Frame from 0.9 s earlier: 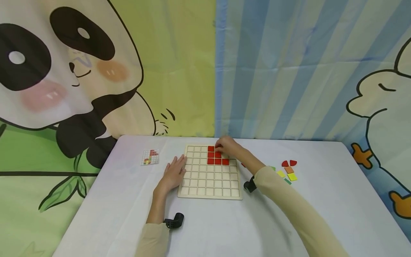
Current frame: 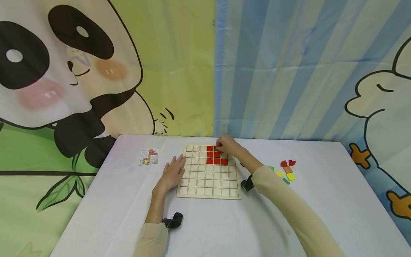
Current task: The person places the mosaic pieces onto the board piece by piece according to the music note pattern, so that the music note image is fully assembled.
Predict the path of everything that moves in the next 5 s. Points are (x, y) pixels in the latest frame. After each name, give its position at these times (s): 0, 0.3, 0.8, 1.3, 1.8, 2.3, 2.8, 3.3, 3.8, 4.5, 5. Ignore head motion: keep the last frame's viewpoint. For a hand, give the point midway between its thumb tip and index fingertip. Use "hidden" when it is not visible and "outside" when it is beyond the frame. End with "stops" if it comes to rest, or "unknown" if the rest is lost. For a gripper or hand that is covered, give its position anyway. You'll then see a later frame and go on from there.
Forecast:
red triangle tile: (243, 165) (243, 165) (243, 165) (243, 165) (243, 165) (243, 165) (243, 164) (242, 159) (226, 153) (224, 154) (223, 155)
right hand: (214, 150) (215, 150) (217, 148) (238, 168) (241, 169) (241, 167) (240, 168) (238, 164) (221, 158) stops

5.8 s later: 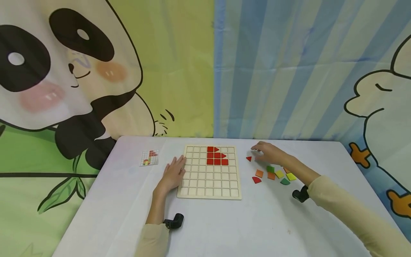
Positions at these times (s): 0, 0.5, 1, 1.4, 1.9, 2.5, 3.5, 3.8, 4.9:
red triangle tile: (249, 158) (249, 158) (249, 157) (243, 155) (233, 159) (232, 160) stops
right hand: (251, 156) (247, 159) (246, 161) (238, 161) (229, 165) (228, 165) (230, 164) (232, 163) (284, 176)

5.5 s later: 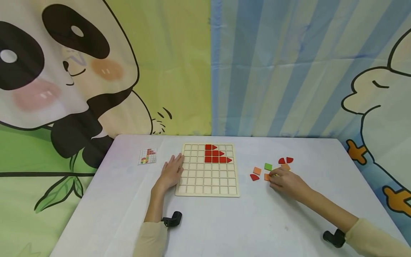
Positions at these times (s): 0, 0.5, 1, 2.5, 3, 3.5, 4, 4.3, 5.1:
orange square tile: (268, 177) (259, 174) (213, 168) (207, 166) stops
green square tile: (268, 166) (268, 166) (268, 166) (268, 166) (268, 166) (268, 166) (268, 167) (264, 165) (208, 174)
right hand: (269, 185) (257, 178) (212, 170) (236, 168) (268, 169) (269, 170) (268, 172) (263, 169) (208, 176)

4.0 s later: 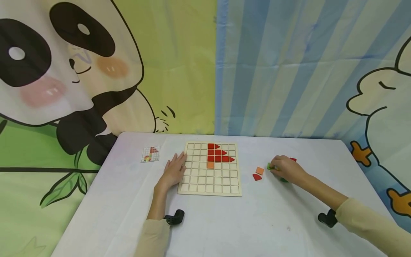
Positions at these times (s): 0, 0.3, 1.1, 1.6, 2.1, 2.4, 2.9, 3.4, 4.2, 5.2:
green square tile: (270, 167) (267, 165) (211, 173) stops
orange square tile: (260, 171) (260, 171) (260, 171) (260, 171) (260, 171) (260, 171) (260, 171) (260, 171) (260, 167) (210, 181)
right hand: (270, 172) (266, 169) (211, 176) (209, 177) (208, 177) (213, 182) (242, 187) (259, 169) (261, 172) (209, 184)

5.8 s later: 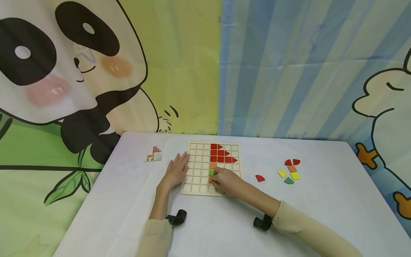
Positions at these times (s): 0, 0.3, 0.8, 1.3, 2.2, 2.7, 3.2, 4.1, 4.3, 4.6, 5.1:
red quarter-circle tile: (288, 163) (288, 163) (288, 163) (288, 163) (288, 163) (287, 160) (272, 161) (214, 187) (213, 188) stops
right hand: (210, 184) (210, 184) (213, 185) (227, 188) (289, 163) (286, 163) (267, 163) (212, 188) (211, 191) stops

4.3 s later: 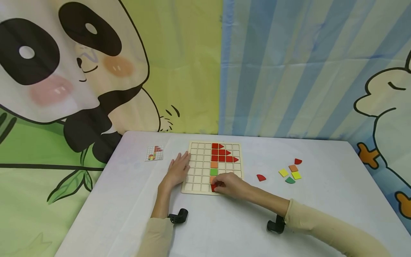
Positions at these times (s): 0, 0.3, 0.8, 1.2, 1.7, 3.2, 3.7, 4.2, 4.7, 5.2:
yellow square tile: (297, 175) (297, 175) (297, 175) (297, 175) (297, 175) (296, 175) (295, 175) (280, 174) (213, 186) (204, 188)
right hand: (212, 190) (212, 191) (211, 191) (212, 193) (244, 176) (297, 182) (296, 181) (278, 178) (212, 190) (204, 191)

